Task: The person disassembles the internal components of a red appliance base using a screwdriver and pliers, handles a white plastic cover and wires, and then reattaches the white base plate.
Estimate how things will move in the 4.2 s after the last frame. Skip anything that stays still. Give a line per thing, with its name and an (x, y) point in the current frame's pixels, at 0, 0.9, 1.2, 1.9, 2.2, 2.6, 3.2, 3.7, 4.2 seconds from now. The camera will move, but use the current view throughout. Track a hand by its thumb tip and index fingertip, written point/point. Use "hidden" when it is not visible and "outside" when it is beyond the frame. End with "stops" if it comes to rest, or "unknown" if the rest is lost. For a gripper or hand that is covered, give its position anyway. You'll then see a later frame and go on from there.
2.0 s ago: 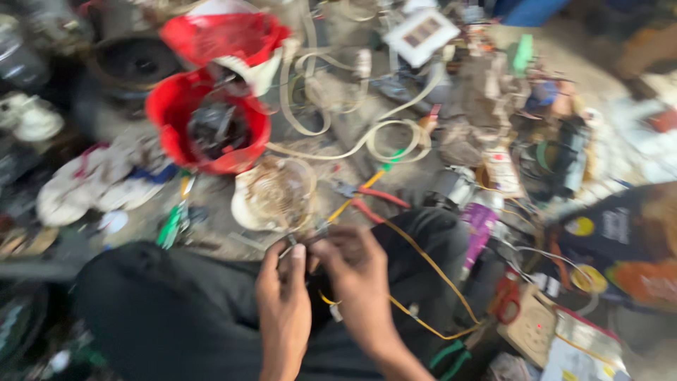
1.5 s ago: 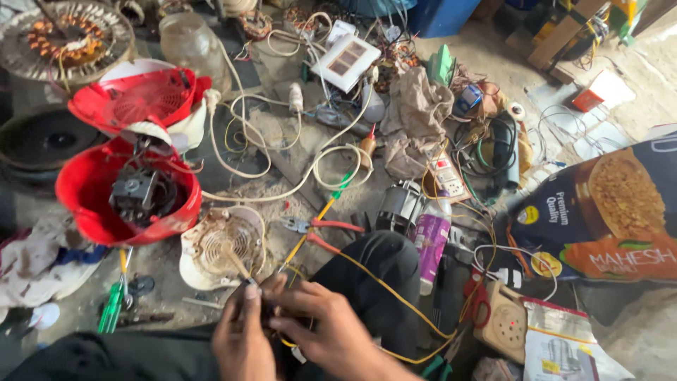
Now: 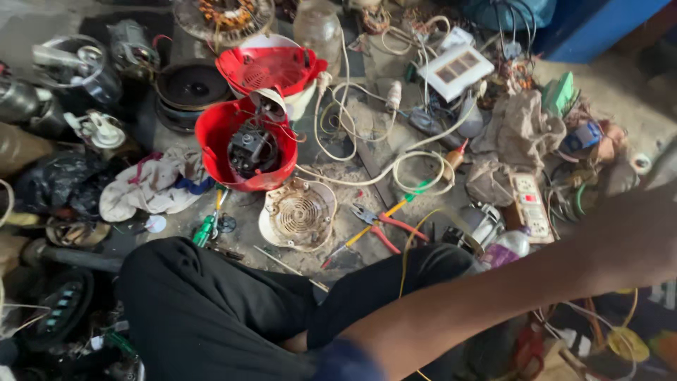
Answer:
red appliance base with motor: (248, 146) (274, 139) (277, 152) (282, 189) (283, 187) (278, 183) stops
white vented base plate: (298, 214) (331, 212) (348, 216) (341, 231) stops
red-handled pliers: (383, 224) (383, 224) (383, 224) (383, 224) (383, 224) (383, 224) (393, 229) (430, 198) (473, 190)
yellow test lead wires: (410, 243) (411, 280) (411, 280) (411, 280) (411, 280) (411, 280) (411, 280) (411, 280) (447, 270)
white power cord with plug: (396, 167) (396, 167) (396, 167) (396, 167) (407, 163) (405, 154) (398, 160) (389, 160) (398, 158)
left hand: (645, 254)/(648, 240) (269, 183)/(272, 176) (287, 192)/(286, 190) (304, 238)/(307, 223) (309, 220)/(303, 212) (315, 200)/(316, 214) (292, 216)/(301, 209) (264, 199)/(259, 191) (283, 169)/(283, 171)
right hand: (657, 212)/(660, 197) (363, 226)/(367, 215) (385, 228)/(387, 215) (336, 138)/(338, 136) (322, 120)/(322, 127) (317, 236)/(307, 215) (404, 252)/(386, 226) (441, 211)/(445, 210) (498, 228)/(492, 191)

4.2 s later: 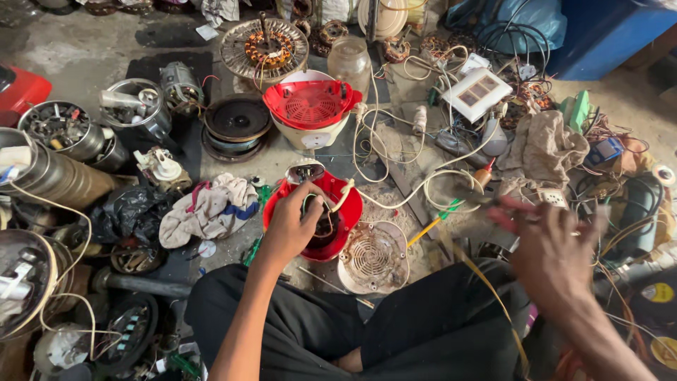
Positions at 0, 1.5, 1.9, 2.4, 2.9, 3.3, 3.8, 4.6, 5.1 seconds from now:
red-handled pliers: (499, 210) (547, 260) (632, 298) (445, 225) (363, 221) (357, 208) (352, 203) (364, 201) (436, 209)
yellow test lead wires: (492, 291) (553, 338) (591, 332) (580, 257) stops
left hand: (321, 198)/(320, 200) (318, 202)/(320, 193) (315, 200)/(318, 192) (314, 192)/(308, 191) (311, 192)/(309, 189) (313, 192)/(309, 187) (320, 191)/(317, 186) (231, 162)/(249, 165) (215, 215)/(218, 225)
right hand: (527, 246)/(518, 210) (576, 286)/(579, 272) (647, 307)/(655, 316) (464, 279)/(444, 260) (370, 278)/(357, 240) (396, 248)/(372, 209) (386, 243)/(362, 205) (366, 229)/(378, 237) (436, 226)/(446, 221)

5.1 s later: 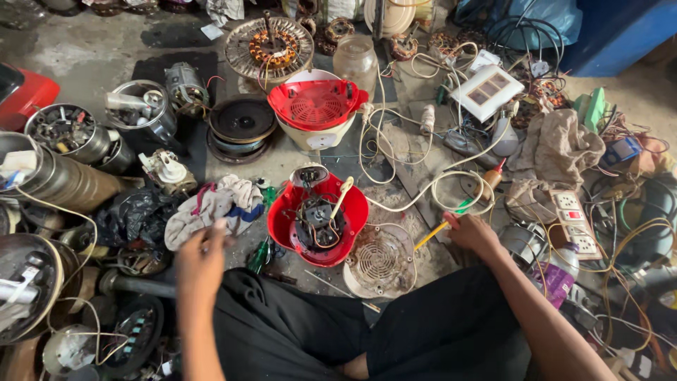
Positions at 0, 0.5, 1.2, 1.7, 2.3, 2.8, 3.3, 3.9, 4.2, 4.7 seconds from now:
red appliance base with motor: (317, 217) (322, 220) (322, 231) (311, 229) (323, 226) stops
white vented base plate: (379, 260) (379, 260) (379, 260) (379, 260) (383, 263) (412, 253) (383, 269) stops
red-handled pliers: (449, 217) (436, 211) (441, 224) (441, 224) (441, 224) (441, 224) (438, 215) (366, 258) (354, 259) (358, 257)
left hand: (222, 225)/(225, 234) (279, 209)/(274, 218) (304, 254)/(274, 224) (322, 266)/(322, 255) (313, 258)/(315, 246) (312, 256)/(312, 246) (321, 257)/(319, 248) (326, 258)/(324, 251) stops
right hand: (447, 232)/(458, 227) (435, 219)/(445, 210) (411, 249)/(419, 232) (353, 265)/(347, 251) (401, 265)/(423, 251) (441, 250)/(442, 243) (440, 229)/(447, 218) (406, 296)/(400, 272) (393, 294)/(383, 268) (409, 289)/(392, 268)

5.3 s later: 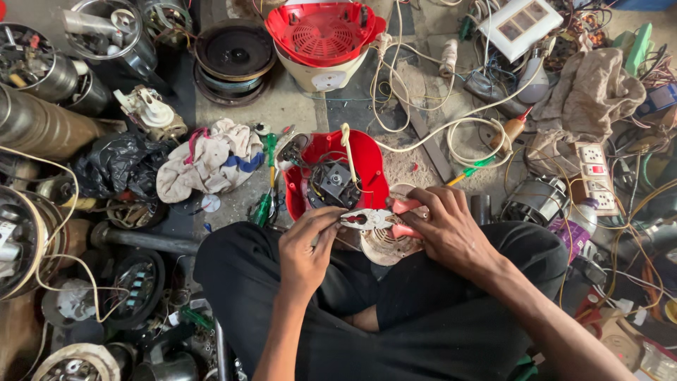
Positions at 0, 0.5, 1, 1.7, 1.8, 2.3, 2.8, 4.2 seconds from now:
red-handled pliers: (387, 220) (387, 223) (388, 224) (511, 211) (509, 208) (512, 195) (507, 196) (422, 211)
left hand: (335, 222)/(337, 211) (333, 227)/(338, 216) (334, 227)/(336, 218) (355, 241)/(342, 239) (366, 229)/(355, 218) (369, 221)/(363, 217) (396, 206)/(392, 190) (366, 206)/(367, 210)
right hand: (419, 235)/(397, 210) (413, 235)/(395, 211) (415, 234)/(395, 213) (479, 220)/(488, 191) (477, 220)/(484, 193) (472, 217)/(474, 193) (469, 216)/(470, 194) (453, 235)/(426, 205)

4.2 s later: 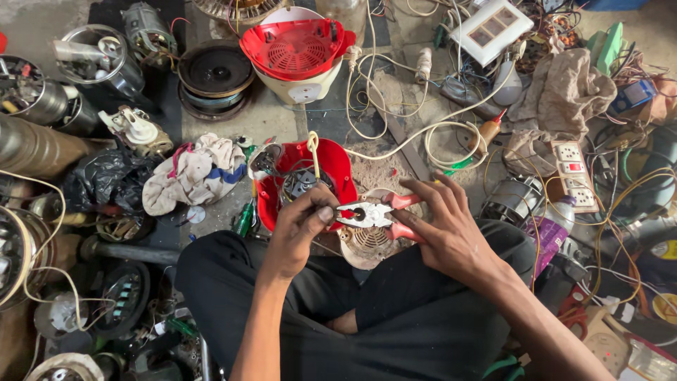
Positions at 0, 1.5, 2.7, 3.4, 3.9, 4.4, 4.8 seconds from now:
white vented base plate: (373, 231) (373, 231) (391, 129) (383, 131) (383, 133) (386, 135) (381, 122)
red-handled pliers: (383, 216) (429, 176) (409, 247) stops
left hand: (330, 213)/(333, 217) (309, 222)/(313, 214) (372, 207)/(372, 194) (365, 206)/(363, 196) (363, 208)/(362, 198) (364, 208)/(360, 199) (354, 210)/(349, 200)
right hand: (423, 238)/(393, 210) (415, 195)/(434, 170) (407, 175)/(418, 156) (395, 175)/(416, 149) (391, 176)/(414, 151) (387, 178)/(416, 155) (390, 170)/(418, 147)

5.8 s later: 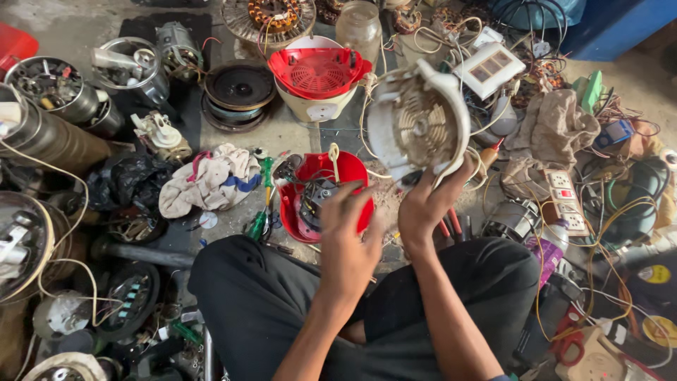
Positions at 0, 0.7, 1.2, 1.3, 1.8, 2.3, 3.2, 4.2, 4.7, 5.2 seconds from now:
white vented base plate: (419, 125) (379, 145) (366, 148) (365, 148) (363, 149) (362, 150) (358, 152) (358, 158) (369, 161) (369, 159)
left hand: (379, 216)/(370, 190) (345, 221)/(348, 207) (343, 211)/(339, 199) (345, 211)/(341, 201) (347, 211)/(340, 205) (347, 212)/(340, 204) (347, 215)/(341, 208) (340, 221)/(334, 206) (266, 158)/(280, 155) (279, 155)/(285, 154)
right hand: (434, 165)/(455, 145) (393, 173)/(406, 162) (380, 178)/(394, 165) (378, 178)/(394, 165) (378, 180)/(394, 167) (377, 180)/(394, 167) (374, 185)/(391, 171) (373, 197)/(391, 171) (381, 197)/(397, 175) (382, 197)/(400, 172)

